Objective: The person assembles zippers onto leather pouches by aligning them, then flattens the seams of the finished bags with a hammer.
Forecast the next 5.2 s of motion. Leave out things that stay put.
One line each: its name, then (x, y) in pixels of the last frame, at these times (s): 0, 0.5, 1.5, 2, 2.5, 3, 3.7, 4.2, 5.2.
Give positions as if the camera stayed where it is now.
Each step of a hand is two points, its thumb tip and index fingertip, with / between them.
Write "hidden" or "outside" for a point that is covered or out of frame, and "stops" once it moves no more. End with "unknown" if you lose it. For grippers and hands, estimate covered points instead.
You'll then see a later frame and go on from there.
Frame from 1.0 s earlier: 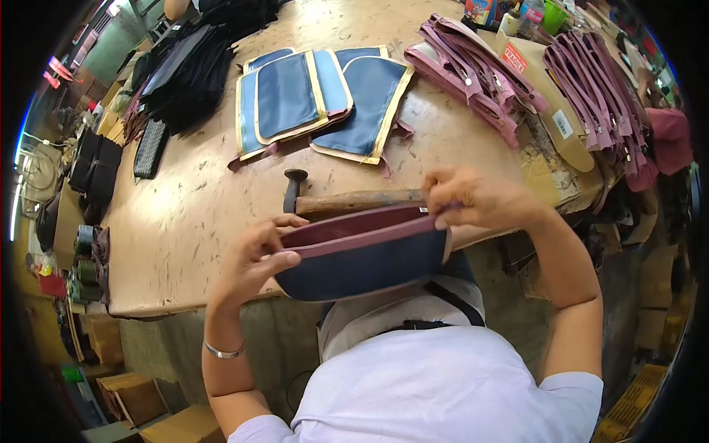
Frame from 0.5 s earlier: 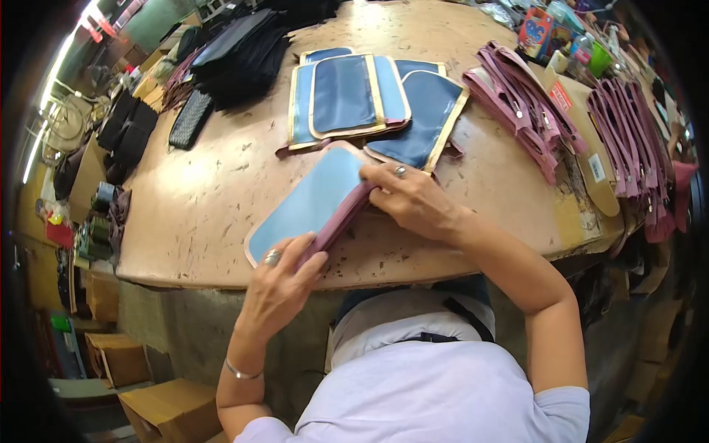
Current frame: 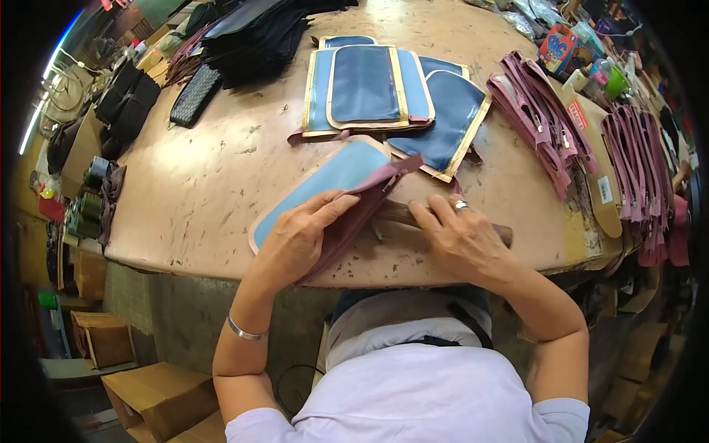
blue leather pouch with pink zipper: (330, 203) (347, 206) (346, 209) (346, 206) (358, 216) (401, 140) (299, 223) (310, 204) (322, 205)
wooden-handled hammer: (412, 216) (423, 208) (387, 261) (377, 260) (416, 219) (425, 193) (379, 214) (398, 187) (366, 245)
left hand: (324, 219)/(353, 197) (330, 210)/(365, 181) (333, 211)/(352, 181) (331, 213)/(350, 183) (339, 203)/(358, 189) (348, 188)/(367, 155) (380, 331)/(398, 315) (301, 236)/(327, 204) (304, 211)/(324, 188)
right hand: (435, 234)/(421, 203) (439, 234)/(425, 187) (405, 275)/(380, 239) (403, 279)/(372, 244) (429, 245)/(416, 201) (437, 217)/(430, 185) (408, 240)/(377, 193) (412, 214)/(395, 173) (388, 269)/(360, 230)

